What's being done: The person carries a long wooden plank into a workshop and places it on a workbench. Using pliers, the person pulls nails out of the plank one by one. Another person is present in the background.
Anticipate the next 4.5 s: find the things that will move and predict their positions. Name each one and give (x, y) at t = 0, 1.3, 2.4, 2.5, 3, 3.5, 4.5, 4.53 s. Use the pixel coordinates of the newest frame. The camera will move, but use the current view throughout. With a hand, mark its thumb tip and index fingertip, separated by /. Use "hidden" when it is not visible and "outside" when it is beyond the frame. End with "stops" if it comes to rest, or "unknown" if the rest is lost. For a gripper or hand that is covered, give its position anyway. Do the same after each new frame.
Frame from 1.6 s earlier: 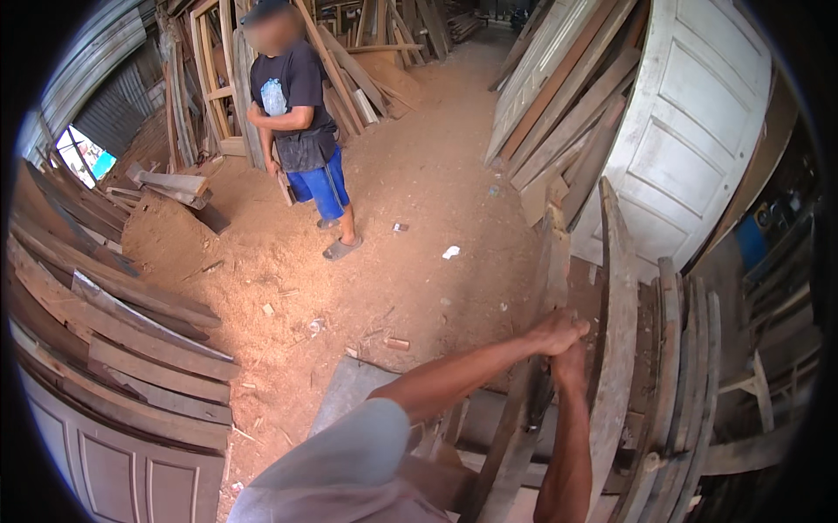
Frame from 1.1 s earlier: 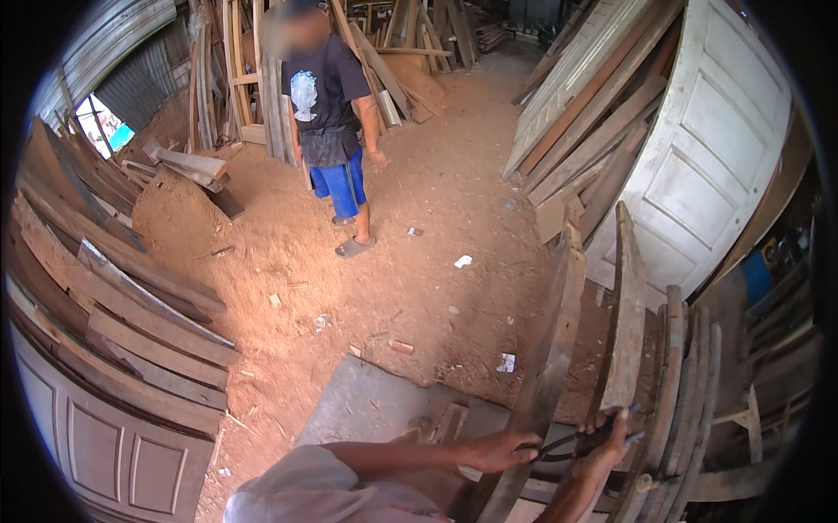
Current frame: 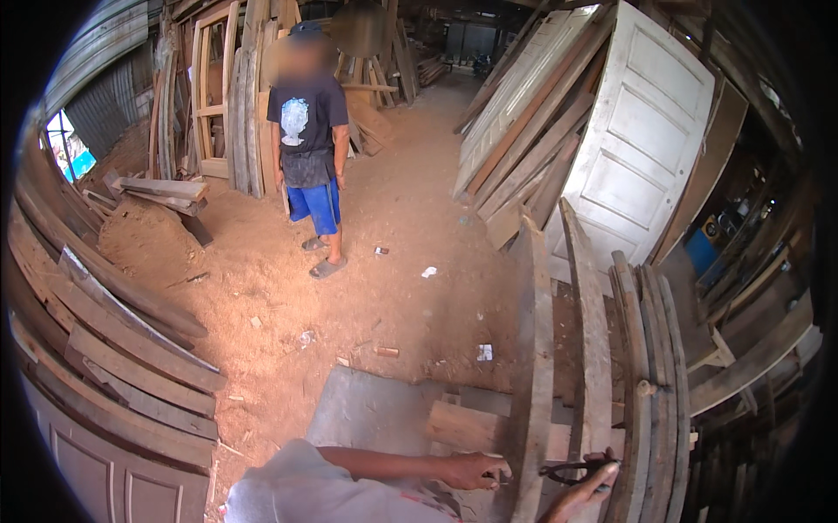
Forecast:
black-handled pincer pliers: (574, 471) (579, 506) (561, 515) (562, 513) (561, 516) (558, 515) outside outside
long narrow wooden plank: (536, 431) (502, 492) stops
left hand: (494, 486)/(505, 474) (310, 426)/(306, 432) (302, 417)/(300, 422) (303, 414)/(301, 419) (302, 416)/(301, 419) (307, 417)/(307, 421) (312, 429)/(307, 435) (313, 427)/(308, 434)
right hand: (613, 465)/(607, 451) (624, 519)/(617, 506) (586, 504)/(571, 509) (585, 500)/(569, 507) (583, 504)/(568, 508) (578, 505)/(565, 509) (592, 514)/(582, 517) (594, 513)/(587, 516)

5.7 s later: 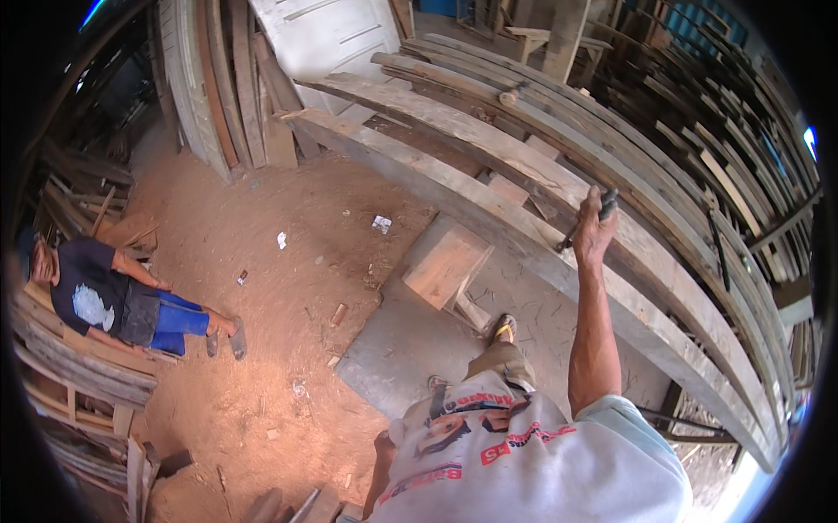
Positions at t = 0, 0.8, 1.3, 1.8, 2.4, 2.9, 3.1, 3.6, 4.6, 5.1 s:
black-handled pincer pliers: (589, 220) (599, 228) (607, 230) (596, 227) (591, 223) (602, 223) (597, 218) (596, 217) (605, 224) (593, 221)
left hand: (399, 430)/(400, 433) (395, 432)/(396, 435) (391, 420)/(393, 423) (401, 431)/(400, 433) (383, 422)/(383, 420) (387, 419)/(394, 425) (390, 418)/(396, 424) stops
right hand: (593, 192)/(590, 211) (600, 200)/(597, 217) (605, 210)/(604, 206) (603, 199)/(598, 215) (589, 202)/(584, 214) (603, 202)/(609, 193) (598, 195)/(607, 186) (592, 195)/(607, 187) (599, 199)/(605, 191) (595, 202)/(605, 192)

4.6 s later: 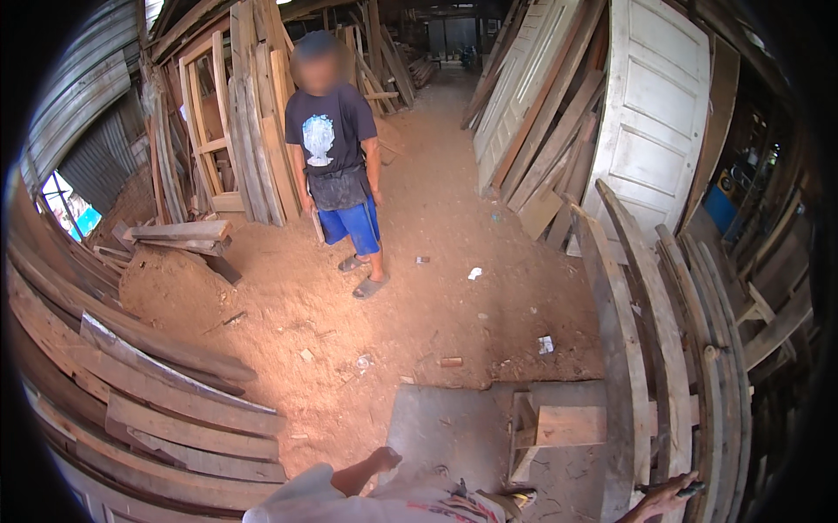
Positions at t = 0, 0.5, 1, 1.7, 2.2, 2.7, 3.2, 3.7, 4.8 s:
black-handled pincer pliers: (670, 490) (668, 481) (665, 487) (664, 486) (665, 485) (665, 485) (663, 481) (665, 479) (665, 515)
right hand: (685, 469)/(693, 467) (684, 468)/(694, 467) (686, 471)/(673, 478) (678, 474)/(674, 474) (678, 473)/(671, 474) (676, 475)/(682, 467) (672, 469)/(681, 461) (672, 467)/(678, 462) (683, 505)/(670, 510)

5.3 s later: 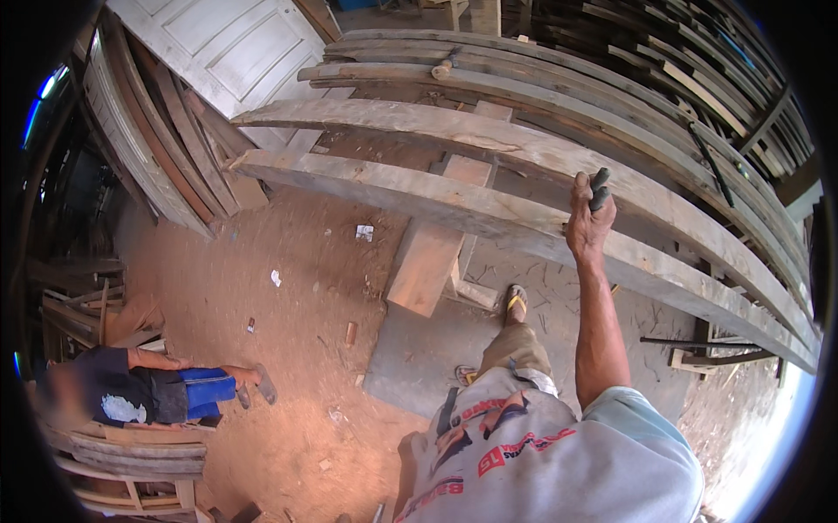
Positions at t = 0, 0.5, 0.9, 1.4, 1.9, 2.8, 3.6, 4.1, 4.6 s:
black-handled pincer pliers: (592, 199) (543, 206) (574, 206) (581, 209) (544, 243) (594, 257) (627, 212) (572, 217) (666, 241)
long narrow wooden plank: (550, 233) (550, 233) (550, 233) (523, 227) (578, 246) (570, 242) (529, 228) (598, 251) (626, 270)
left hand: (426, 431)/(427, 437) (426, 431)/(422, 434) (406, 346)/(401, 345) (459, 222)/(438, 196) (455, 222)/(437, 204) (457, 221)/(438, 201) (465, 203)/(448, 199) (456, 207)/(436, 198) (450, 213)/(429, 196)
right hand: (579, 175)/(580, 191) (532, 193)/(543, 200) (547, 193)/(562, 203) (551, 209)/(563, 209) (532, 251)/(543, 219) (579, 257)/(589, 251) (639, 177)/(620, 193) (563, 209)/(572, 203) (683, 223)/(670, 232)

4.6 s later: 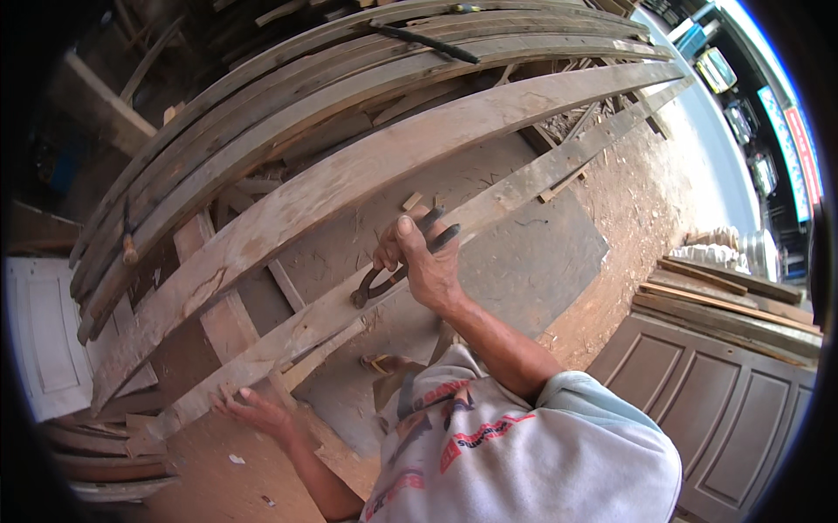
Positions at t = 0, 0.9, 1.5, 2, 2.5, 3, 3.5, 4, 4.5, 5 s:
black-handled pincer pliers: (403, 259) (615, 164) (633, 148) (590, 154) (608, 146) (668, 169) (673, 178) (685, 156) (679, 101) (682, 125)
long narrow wooden plank: (406, 265) (508, 193) (507, 209) (513, 210) (539, 182) (582, 143) (600, 126) (624, 115) (618, 126) (612, 117)
left hand: (242, 391)/(220, 388) (330, 288)/(317, 288) (339, 291)/(328, 292) (342, 287)/(330, 291) (330, 261)/(315, 270) (537, 165)/(525, 151) (568, 145)/(562, 128) (611, 134)/(597, 103) (620, 141)/(593, 125) (621, 118)/(600, 109)
right hand: (406, 219)/(402, 234) (617, 153)/(605, 161) (663, 147)/(639, 140) (580, 148)/(570, 149) (602, 135)/(593, 141) (677, 158)/(666, 162) (680, 167)/(670, 171) (687, 146)/(677, 151) (680, 96)/(670, 96) (683, 118)/(675, 123)

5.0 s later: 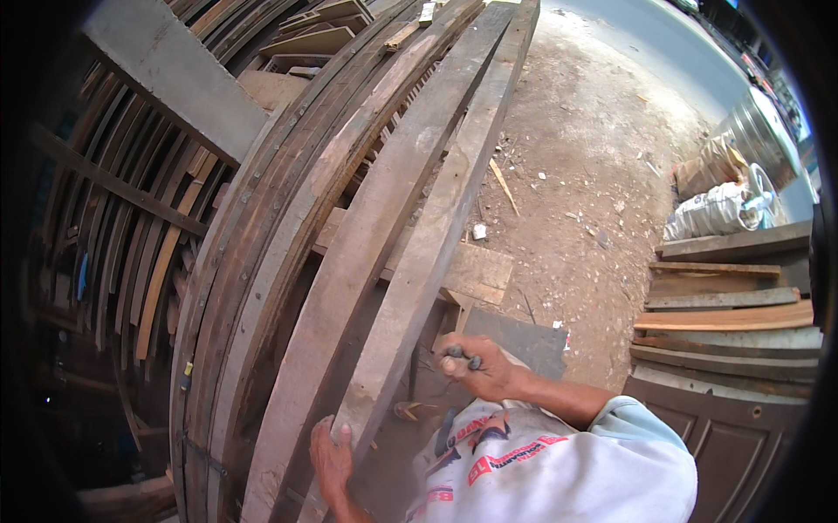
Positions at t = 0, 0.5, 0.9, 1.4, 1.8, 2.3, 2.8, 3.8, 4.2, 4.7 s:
black-handled pincer pliers: (461, 358) (540, 315) (528, 357) (576, 308) (651, 248) (637, 185) (595, 70) outside outside outside
long narrow wooden plank: (411, 290) (406, 293) (406, 286) (415, 217) (440, 159) (469, 137) (469, 137) (503, 75) (508, 47) (508, 47)
left hand: (346, 429)/(326, 421) (343, 423)/(331, 419) (345, 426)/(329, 419) (372, 346)/(342, 332) (458, 211)/(428, 193) (494, 109)/(469, 89) (524, 68)/(502, 48) (526, 45)/(508, 36) (517, 4)/(488, 3) outside
right hand: (442, 365)/(442, 363) (524, 310)/(528, 325) (517, 362)/(527, 359) (572, 313)/(576, 311) (646, 245)/(647, 253) (629, 182)/(631, 190) (592, 61)/(586, 67) outside outside outside

